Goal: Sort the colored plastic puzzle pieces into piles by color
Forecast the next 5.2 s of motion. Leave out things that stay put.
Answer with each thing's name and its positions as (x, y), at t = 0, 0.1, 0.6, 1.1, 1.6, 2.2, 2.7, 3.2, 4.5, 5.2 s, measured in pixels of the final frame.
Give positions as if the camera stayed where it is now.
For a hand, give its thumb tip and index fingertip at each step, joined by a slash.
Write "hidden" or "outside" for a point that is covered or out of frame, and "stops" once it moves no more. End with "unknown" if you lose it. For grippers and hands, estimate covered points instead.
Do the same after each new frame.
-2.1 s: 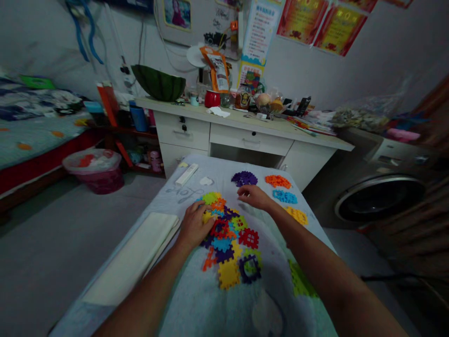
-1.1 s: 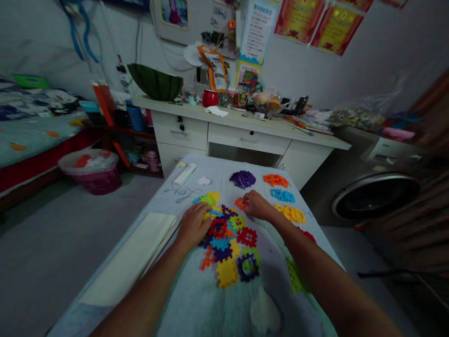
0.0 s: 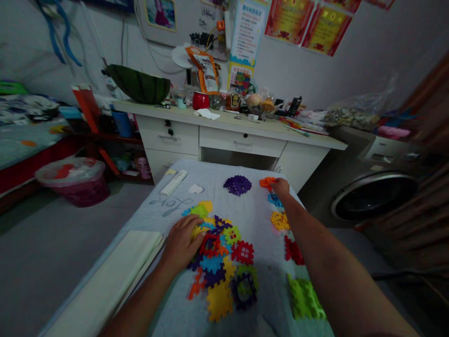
yellow square puzzle piece: (206, 206) (206, 206) (206, 206) (208, 205) (237, 203) (283, 221) hidden hidden hidden hidden
red window puzzle piece: (243, 253) (243, 253) (243, 253) (243, 253) (243, 253) (243, 253) (243, 253) (243, 253) (244, 241) (246, 239)
purple square-frame puzzle piece: (243, 290) (243, 290) (243, 290) (243, 290) (243, 290) (243, 290) (243, 290) (243, 290) (237, 252) (239, 262)
left hand: (202, 232)/(203, 223) (202, 232)/(204, 224) (202, 232)/(204, 223) (201, 229)/(201, 220) (203, 230)/(203, 223) (202, 230)/(201, 223) (203, 235)/(203, 226) (210, 247)/(206, 226) stops
right hand: (273, 185)/(272, 183) (274, 186)/(272, 183) (261, 189)/(259, 185) (212, 213)/(206, 201) (240, 211)/(237, 199) (287, 225)/(283, 214) (241, 256)/(238, 234) (245, 272)/(241, 236) (247, 255)/(240, 242) (254, 257)/(248, 230)

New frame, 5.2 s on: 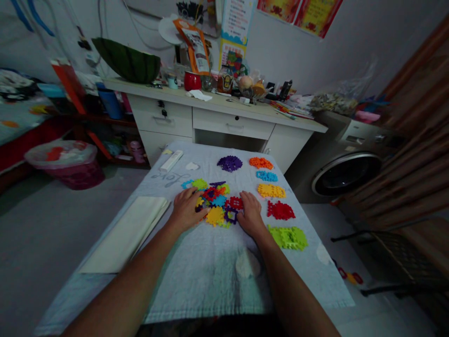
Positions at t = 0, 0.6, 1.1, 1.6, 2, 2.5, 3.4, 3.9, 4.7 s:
red window puzzle piece: (236, 202) (269, 196) (275, 207) hidden hidden hidden hidden hidden hidden
red open-frame puzzle piece: (210, 194) (210, 194) (210, 194) (210, 194) (206, 196) (232, 202) (275, 208) hidden hidden
left hand: (207, 208)/(205, 194) (207, 208)/(204, 194) (206, 206)/(203, 194) (201, 201)/(198, 192) stops
right hand: (242, 214)/(238, 196) (270, 206)/(268, 192) (278, 213)/(274, 198) (224, 211)/(220, 195) (209, 202)/(212, 186) (240, 207)/(238, 193) (282, 213)/(275, 199) (223, 210)/(224, 194) (220, 212)/(221, 208)

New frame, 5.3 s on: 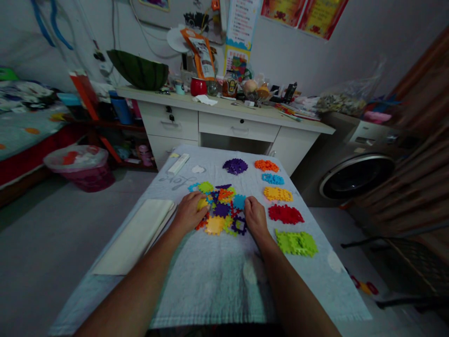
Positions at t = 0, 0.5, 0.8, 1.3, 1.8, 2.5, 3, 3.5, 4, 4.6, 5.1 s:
solid blue square puzzle piece: (239, 201) (240, 205) (248, 195) (270, 177) hidden hidden hidden hidden hidden hidden hidden
blue open-frame puzzle piece: hidden hidden hidden hidden hidden (200, 189) (200, 193) (198, 190) (209, 194) (225, 189) (228, 188)
left hand: (207, 206)/(207, 198) (206, 205)/(207, 198) (206, 205)/(207, 197) (207, 205)/(207, 197) (205, 197)/(201, 188) (208, 199)/(207, 196) (200, 196)/(203, 190) (198, 194)/(199, 186) (202, 195)/(206, 188) (202, 196)/(206, 189) (209, 203)/(210, 199)
right hand: (247, 200)/(243, 202) (241, 213)/(243, 193) (247, 201)/(251, 186) (273, 180)/(270, 173) (248, 180)/(247, 174) (231, 196)/(225, 192) (228, 196)/(223, 193) (223, 199)/(218, 193) (220, 199)/(216, 189) (231, 189)/(230, 184) (234, 188)/(235, 184)

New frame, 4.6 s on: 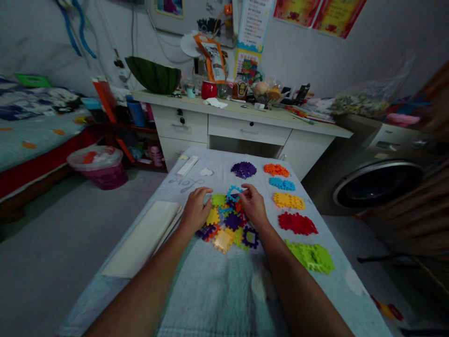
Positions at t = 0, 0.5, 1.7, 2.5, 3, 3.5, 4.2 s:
blue open-frame puzzle piece: (234, 194) (236, 193) (289, 184) hidden hidden hidden hidden
orange triangular puzzle piece: hidden hidden (240, 203) (240, 202) (258, 192) (280, 170) (279, 170)
left hand: (210, 201)/(214, 193) (217, 208)/(218, 204) (214, 207)/(216, 201) (215, 208)/(218, 203) (215, 208)/(217, 204) (213, 201)/(214, 199) (213, 199)/(214, 199)
right hand: (240, 194)/(239, 189) (243, 193)/(243, 189) (293, 180)/(291, 178) (246, 205)/(240, 204) (262, 193)/(259, 191) (283, 173)/(286, 172) (281, 168)/(284, 164)

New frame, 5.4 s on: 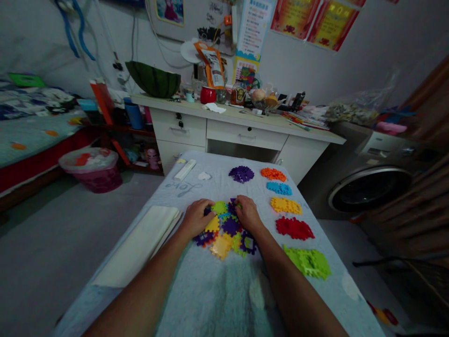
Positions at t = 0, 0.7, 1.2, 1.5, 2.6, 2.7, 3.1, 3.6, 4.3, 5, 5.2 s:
purple triangular puzzle piece: (234, 201) (234, 202) (243, 188) (244, 177) hidden hidden hidden hidden hidden hidden hidden
purple triangular puzzle piece: (232, 208) (232, 208) (232, 208) (232, 208) (228, 210) (228, 210) (241, 197) (237, 202) (240, 188) (241, 175) hidden
right hand: (238, 208)/(234, 206) (239, 203)/(234, 201) (243, 184)/(246, 182) (245, 176)/(248, 174) (236, 213)/(230, 209) (236, 213)/(230, 207) (245, 204)/(243, 201) (246, 208)/(241, 205) (248, 195)/(246, 194) (243, 175)/(241, 174) (246, 181)/(244, 178)

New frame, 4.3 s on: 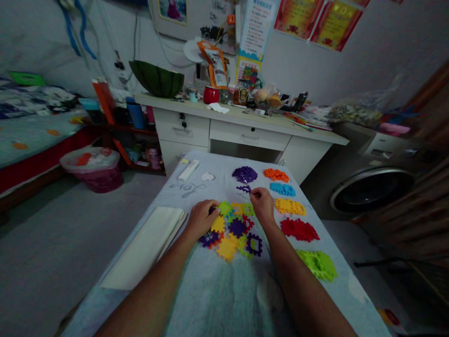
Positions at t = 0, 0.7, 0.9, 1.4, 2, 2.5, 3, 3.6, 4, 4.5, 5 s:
purple triangular puzzle piece: (245, 189) (245, 176) hidden hidden hidden hidden hidden hidden hidden hidden hidden
green window puzzle piece: (248, 210) (248, 210) (248, 210) (247, 209) (248, 209) (248, 209) (247, 207) (260, 212) (299, 235) (326, 256) (322, 260)
right hand: (253, 196)/(251, 195) (247, 176)/(245, 174) (251, 181)/(248, 179) (250, 220)/(248, 207) (250, 217)/(247, 210) (252, 217)/(247, 208) (252, 211)/(248, 210) (268, 206)/(263, 205) (304, 232)/(298, 229) (332, 249)/(324, 248) (330, 253)/(323, 247)

